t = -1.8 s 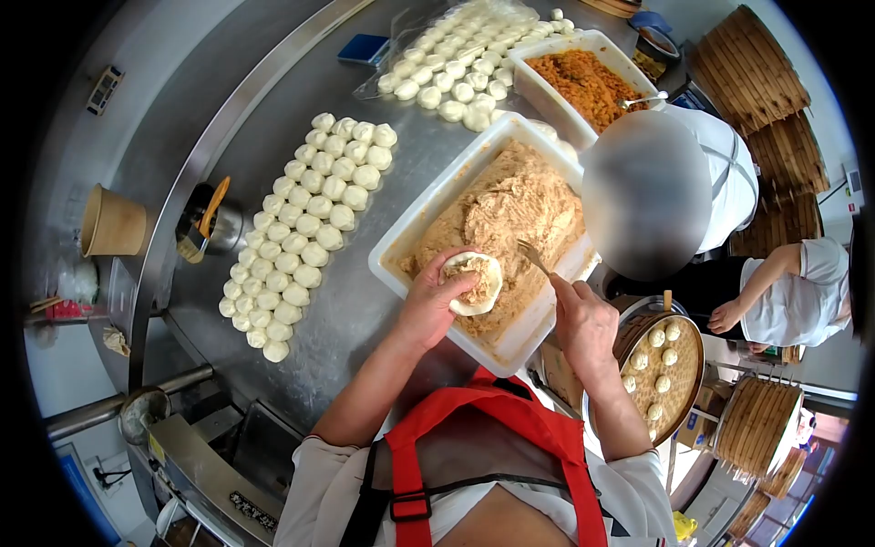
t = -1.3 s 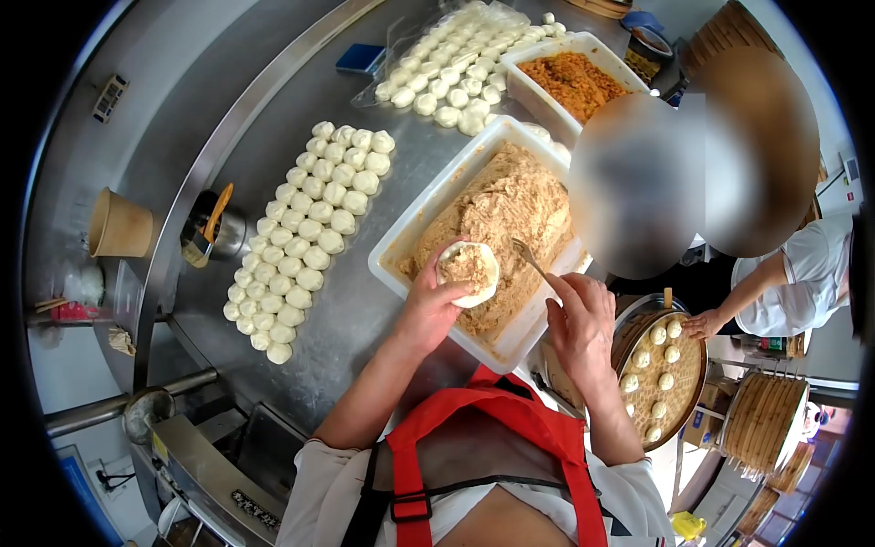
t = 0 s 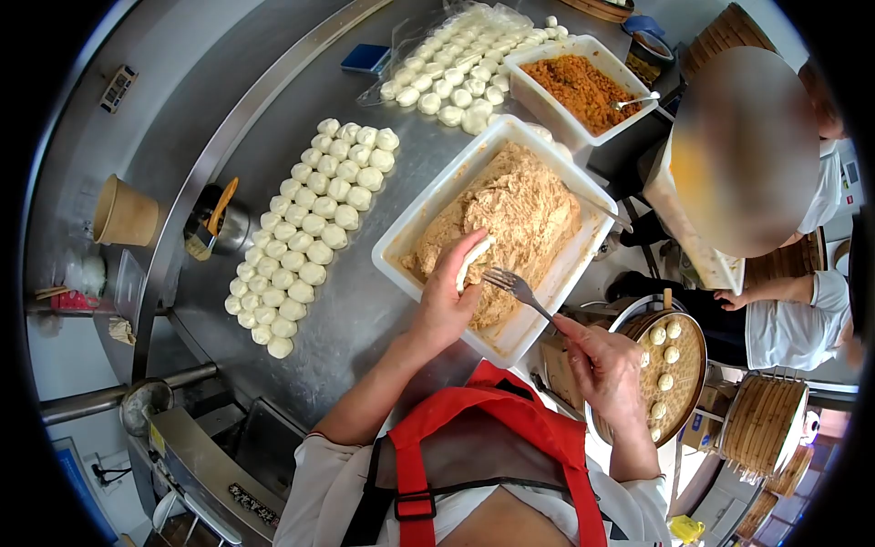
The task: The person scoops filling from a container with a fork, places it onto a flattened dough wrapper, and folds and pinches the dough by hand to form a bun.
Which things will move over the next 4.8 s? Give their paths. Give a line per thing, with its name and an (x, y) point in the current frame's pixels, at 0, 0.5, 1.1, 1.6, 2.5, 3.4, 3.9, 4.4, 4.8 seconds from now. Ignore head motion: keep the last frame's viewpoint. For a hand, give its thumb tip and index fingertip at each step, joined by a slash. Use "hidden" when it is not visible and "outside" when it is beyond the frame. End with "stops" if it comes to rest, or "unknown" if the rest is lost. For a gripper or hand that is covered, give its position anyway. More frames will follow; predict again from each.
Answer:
metal fork: (526, 297) (525, 313) (540, 260) (544, 271) (582, 315) (578, 294) stops
filled dough bun: (474, 261) (474, 267) (463, 270) (469, 259) (542, 303) (576, 332) (595, 364) (602, 385) (596, 387)
left hand: (475, 284)/(480, 230) (482, 288)/(482, 237) (458, 264)/(461, 234) (476, 269)/(466, 225) (553, 314)/(541, 260) (563, 338)/(568, 286) (584, 339)/(591, 310) (591, 367)/(603, 339) (581, 381)/(593, 357)
right hand: (577, 343)/(564, 321) (571, 343)/(556, 325) (566, 304)/(555, 275) (555, 297)/(556, 271) (575, 328)/(589, 312) (610, 343)/(617, 334) (628, 376)/(633, 365) (628, 400)/(633, 390) (620, 404)/(637, 387)

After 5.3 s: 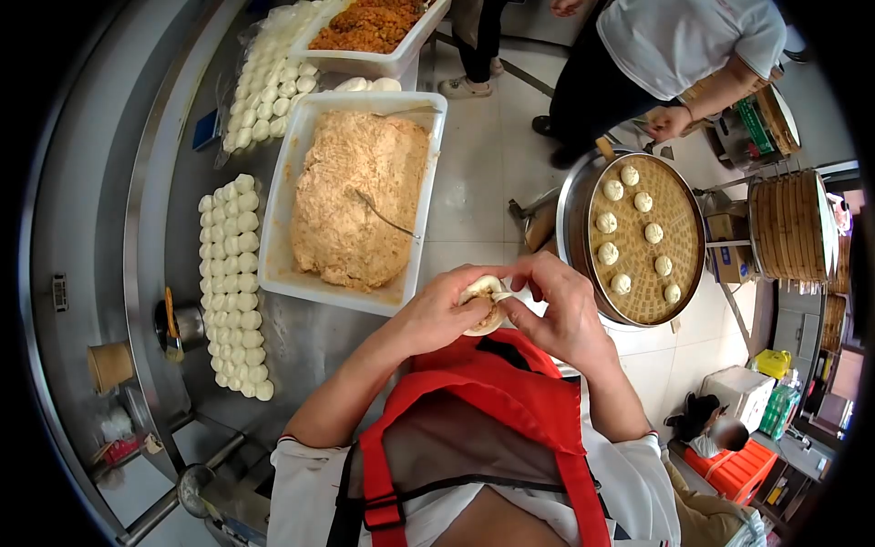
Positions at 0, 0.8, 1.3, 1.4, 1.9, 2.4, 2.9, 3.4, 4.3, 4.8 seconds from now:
filled dough bun: (483, 304) (474, 297) (469, 299) (467, 297) (459, 273) (459, 278) (454, 265) (460, 270) (461, 276) (464, 287)
left hand: (490, 304)/(506, 276) (478, 296)/(489, 267) (471, 295)/(492, 274) (469, 294)/(490, 271) (465, 281)/(474, 243) (461, 279)/(479, 248) (455, 270)/(471, 238) (449, 274)/(476, 245) (418, 220)/(482, 259) (415, 216)/(466, 252)
right hand: (510, 301)/(510, 284) (500, 294)/(500, 275) (493, 297)/(495, 282) (494, 292)/(494, 281) (487, 283)/(489, 265) (482, 279)/(480, 262) (475, 272)/(477, 257) (476, 276)/(476, 259) (486, 286)/(484, 268) (488, 307)/(496, 283)

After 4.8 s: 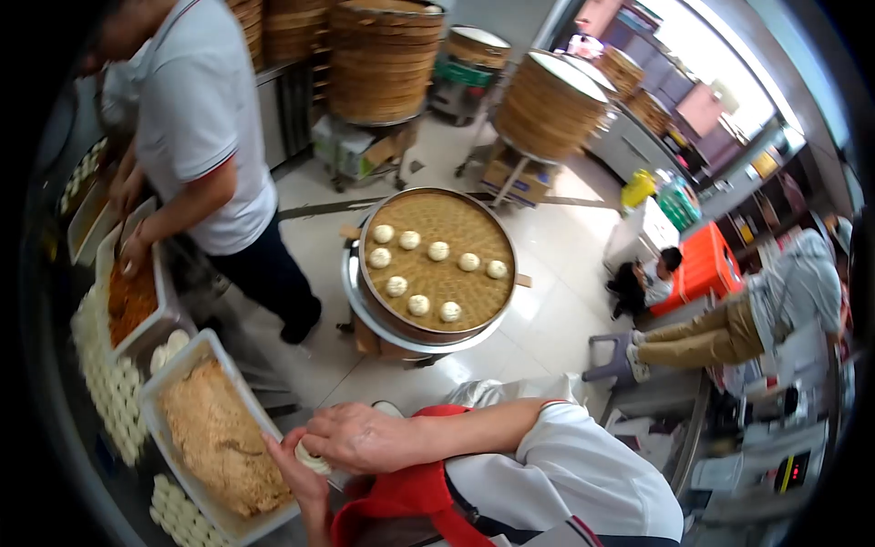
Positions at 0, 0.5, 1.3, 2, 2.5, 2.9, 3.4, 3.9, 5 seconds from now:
filled dough bun: (314, 457) (332, 432) (400, 363) (411, 396) (388, 418) (389, 414) stops
left hand: (254, 437)/(302, 430) (268, 420)/(311, 401) (339, 340)/(377, 351) (350, 364)/(385, 358) (332, 392)/(369, 386) (329, 391)/(369, 381) (331, 391)/(372, 385) (332, 384)/(378, 391) (335, 380)/(385, 388)
right hand: (331, 461)/(317, 446) (351, 431)/(335, 412) (424, 354)/(414, 331) (438, 388)/(437, 382) (415, 409)/(400, 399) (415, 411)/(409, 400) (418, 412)/(410, 401) (417, 405)/(403, 393) (410, 403)/(397, 392)

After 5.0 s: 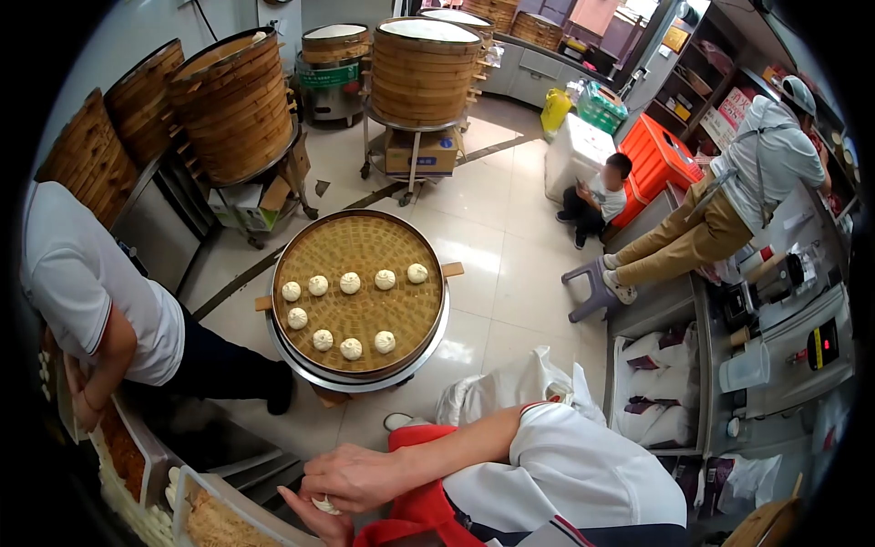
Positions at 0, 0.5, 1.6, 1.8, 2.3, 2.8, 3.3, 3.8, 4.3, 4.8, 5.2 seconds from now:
left hand: (275, 488)/(317, 481) (282, 501)/(306, 479) (277, 483)/(312, 470) (280, 481)/(314, 471) (280, 481)/(314, 473) (280, 478)/(315, 473) (290, 474)/(317, 460) (292, 475)/(310, 461) (283, 478)/(315, 465) (282, 478)/(317, 472) (292, 473)/(335, 460)

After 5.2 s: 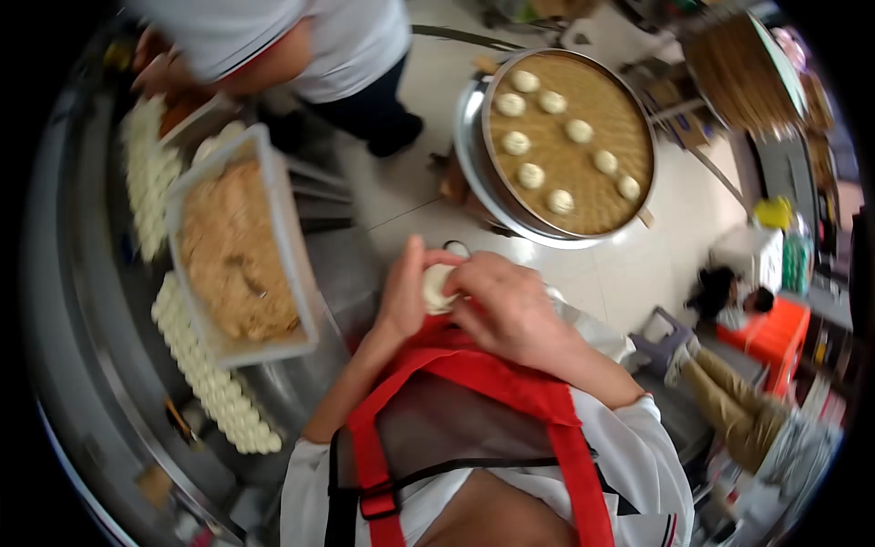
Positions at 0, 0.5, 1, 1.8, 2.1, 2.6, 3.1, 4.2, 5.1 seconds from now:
filled dough bun: (440, 289) (446, 294) (449, 293) (413, 286) (431, 293) (462, 296) (592, 221) (588, 209) (456, 244)
left hand: (406, 237)/(458, 264) (413, 236)/(468, 268) (413, 241)/(466, 273) (383, 244)/(430, 259) (393, 236)/(439, 243) (424, 241)/(457, 236) (436, 240)/(464, 252) (469, 265)/(473, 259) (419, 201)/(481, 206)
right hand: (465, 303)/(460, 291) (468, 311)/(461, 296) (469, 317)/(461, 309) (475, 323)/(457, 287) (454, 328)/(440, 273) (476, 322)/(473, 277) (587, 231)/(602, 212) (583, 221)/(594, 194) (486, 267)/(493, 222)

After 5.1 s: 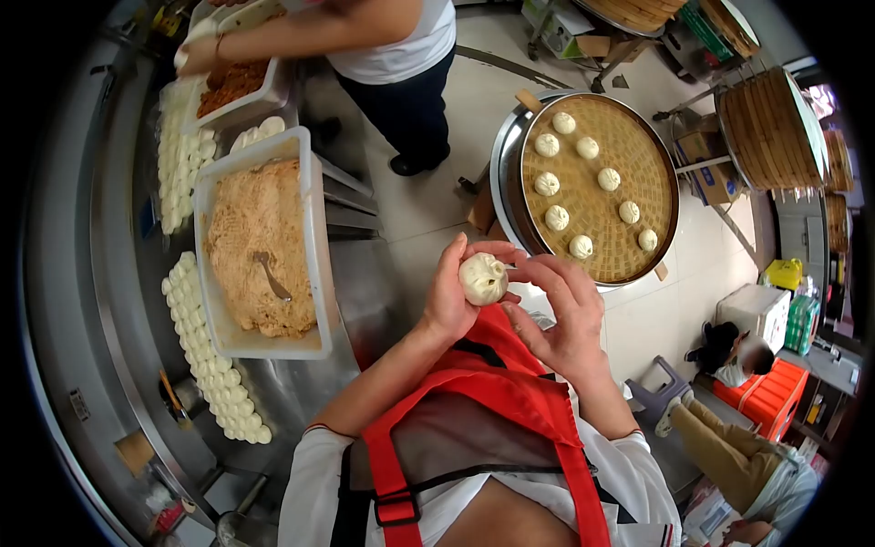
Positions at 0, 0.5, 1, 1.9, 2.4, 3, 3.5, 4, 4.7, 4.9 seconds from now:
filled dough bun: (483, 279) (471, 283) (468, 281) (467, 291) (466, 286) (464, 284) (460, 295) (454, 287) (447, 284) (450, 290)
left hand: (454, 233)/(511, 247) (441, 236)/(497, 252) (438, 229)/(498, 245) (436, 224)/(500, 246) (437, 231)/(486, 270) (436, 223)/(492, 267) (436, 230)/(489, 280) (429, 229)/(482, 271) (418, 222)/(481, 265) (425, 232)/(478, 276)
right hand: (509, 305)/(523, 266) (491, 306)/(497, 278) (492, 301)/(497, 276) (493, 292)/(494, 276) (491, 288)/(495, 273) (488, 290)/(489, 273) (483, 299)/(476, 280) (478, 290)/(475, 274) (475, 298)/(470, 278) (474, 299)/(470, 282)

